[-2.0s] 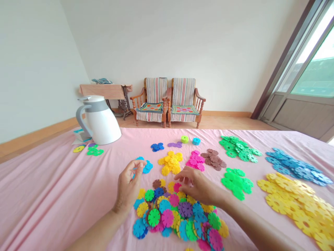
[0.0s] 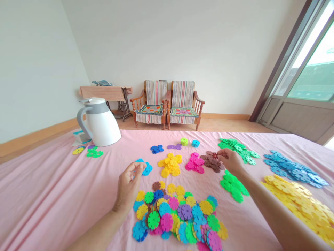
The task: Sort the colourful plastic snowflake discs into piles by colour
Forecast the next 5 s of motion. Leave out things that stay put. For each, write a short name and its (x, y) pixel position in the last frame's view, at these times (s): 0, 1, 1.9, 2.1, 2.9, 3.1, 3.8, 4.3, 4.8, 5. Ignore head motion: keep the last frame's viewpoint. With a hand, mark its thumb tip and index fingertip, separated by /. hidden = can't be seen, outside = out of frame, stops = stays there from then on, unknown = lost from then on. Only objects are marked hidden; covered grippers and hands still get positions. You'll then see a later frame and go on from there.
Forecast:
yellow snowflake disc: (181, 191) (181, 191) (182, 178) (176, 169) hidden hidden hidden hidden hidden hidden
brown snowflake disc: (156, 186) (156, 186) (156, 186) (156, 186) (156, 186) (156, 186) (158, 186) (180, 181) (210, 157) hidden
right hand: (219, 155)/(217, 155) (201, 167)/(194, 163) (186, 178)/(184, 176) (182, 168)/(178, 166) (187, 192)/(181, 188) (188, 191)/(182, 191) (160, 188)/(157, 188) (181, 183)/(182, 182) (212, 156)/(212, 157) (218, 154)/(217, 154)

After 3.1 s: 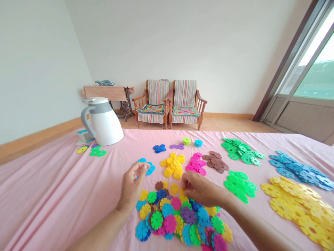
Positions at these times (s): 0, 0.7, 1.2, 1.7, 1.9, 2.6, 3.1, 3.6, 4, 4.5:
brown snowflake disc: (159, 186) (161, 185) (183, 181) (214, 157) hidden hidden hidden hidden hidden hidden
yellow snowflake disc: hidden hidden (186, 189) (186, 189) (186, 189) (186, 188) (175, 161) hidden hidden hidden
yellow snowflake disc: (174, 190) (174, 190) (174, 190) (174, 190) (174, 190) (174, 190) (174, 190) (174, 189) (173, 181) (171, 161)
right hand: (191, 191)/(186, 191) (162, 187)/(160, 188) (185, 183)/(185, 182) (216, 156)/(216, 157) (221, 154)/(221, 154) (194, 193)/(187, 186) (180, 161)/(178, 159) (180, 189)/(175, 185) (178, 180)/(176, 178) (175, 161)/(173, 162)

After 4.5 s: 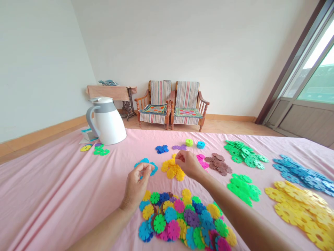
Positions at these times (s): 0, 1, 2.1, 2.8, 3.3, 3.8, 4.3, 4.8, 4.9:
yellow snowflake disc: (186, 194) (175, 171) hidden hidden hidden hidden hidden hidden hidden
yellow snowflake disc: (187, 201) (187, 201) (186, 190) hidden hidden hidden hidden hidden hidden
light blue snowflake disc: (219, 205) (219, 205) (219, 205) (219, 205) (219, 205) (218, 204) (198, 185) (164, 173) (145, 169)
left hand: (152, 166)/(154, 170) (152, 166)/(154, 169) (152, 166)/(154, 170) (152, 166)/(153, 169) (152, 166)/(153, 168) (152, 165)/(153, 168) (164, 177)/(166, 174) (163, 175)/(164, 176) (154, 168)/(154, 166)
right hand: (178, 162)/(176, 163) (179, 170)/(178, 169) (190, 190)/(190, 187) (195, 179)/(193, 180) (227, 205)/(217, 200) (224, 209)/(218, 202) (204, 186)/(205, 186) (193, 187)/(191, 190) (196, 182)/(195, 187)

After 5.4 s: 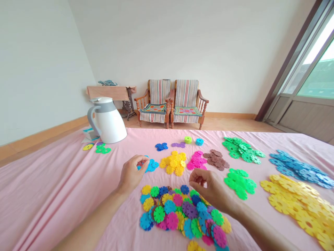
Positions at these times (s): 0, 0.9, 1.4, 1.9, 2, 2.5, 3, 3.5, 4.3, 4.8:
light blue snowflake disc: (170, 207) (178, 189) (146, 163) hidden hidden hidden hidden hidden hidden hidden
green snowflake disc: (154, 192) (154, 192) (154, 192) (154, 192) (154, 191) (153, 185) (177, 191) (226, 173) hidden hidden
yellow snowflake disc: (207, 198) (207, 198) (207, 198) (207, 198) (207, 198) (207, 198) (207, 198) (207, 198) (207, 196) (196, 184)
left hand: (149, 161)/(150, 161) (172, 185)/(173, 181) (150, 164)/(150, 165) (159, 179)/(160, 181) (160, 189)/(162, 188) (157, 187)/(156, 188) (177, 191)/(176, 188) (154, 165)/(154, 165) stops
right hand: (193, 183)/(192, 188) (181, 192)/(183, 192) (185, 183)/(184, 184) (192, 179)/(191, 183) (192, 179)/(191, 183) (189, 182)/(188, 186) (180, 193)/(180, 194) (226, 172)/(230, 176) (213, 199)/(205, 193) (198, 182)/(197, 182)

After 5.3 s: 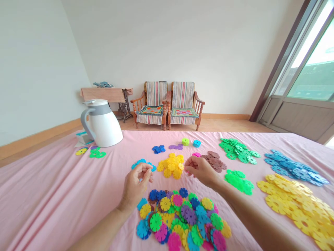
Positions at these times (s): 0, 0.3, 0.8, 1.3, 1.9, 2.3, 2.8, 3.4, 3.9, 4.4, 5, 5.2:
yellow snowflake disc: (207, 204) (207, 204) (209, 203) (179, 175) hidden hidden hidden hidden hidden hidden hidden hidden
green snowflake disc: hidden hidden hidden (207, 204) (207, 204) (213, 201) (231, 177) hidden hidden hidden hidden hidden
green snowflake disc: hidden hidden hidden (193, 197) (193, 197) (193, 197) (193, 197) (194, 198) (232, 178) hidden hidden hidden
right hand: (187, 169)/(187, 170) (215, 204)/(208, 197) (214, 204)/(213, 199) (184, 177)/(181, 174) (216, 204)/(208, 200) (217, 200)/(216, 197) (228, 178)/(227, 179) (203, 204)/(194, 198) (226, 176)/(227, 178) (215, 207)/(206, 201) (213, 214)/(204, 206) (212, 214)/(202, 204)

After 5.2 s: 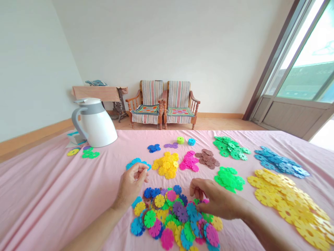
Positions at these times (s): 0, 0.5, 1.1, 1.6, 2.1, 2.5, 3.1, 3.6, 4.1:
green snowflake disc: (196, 202) (200, 207) (223, 175) hidden hidden hidden hidden hidden hidden
green snowflake disc: (209, 216) (209, 216) (209, 216) (208, 218) (226, 182) hidden hidden hidden hidden
yellow snowflake disc: (159, 201) (159, 201) (159, 201) (159, 201) (159, 201) (159, 201) (159, 201) (159, 201) (161, 192)
heap of mixed-colour snowflake discs: (175, 217) (175, 217) (175, 217) (175, 217) (175, 217) (175, 217) (172, 215) (169, 215) (165, 217)
left hand: (147, 169)/(148, 170) (147, 170)/(148, 170) (147, 169)/(148, 170) (147, 169)/(147, 170) (147, 169)/(147, 170) (147, 169)/(147, 169) (147, 169)/(147, 169) (141, 165)/(141, 165) (141, 164)/(141, 166)
right hand: (204, 208)/(195, 200) (204, 207)/(202, 205) (223, 174)/(222, 175) (219, 221)/(206, 213) (224, 181)/(225, 181) (199, 209)/(191, 182) (183, 248)/(167, 209) (170, 206)/(161, 201) (164, 189)/(160, 196)

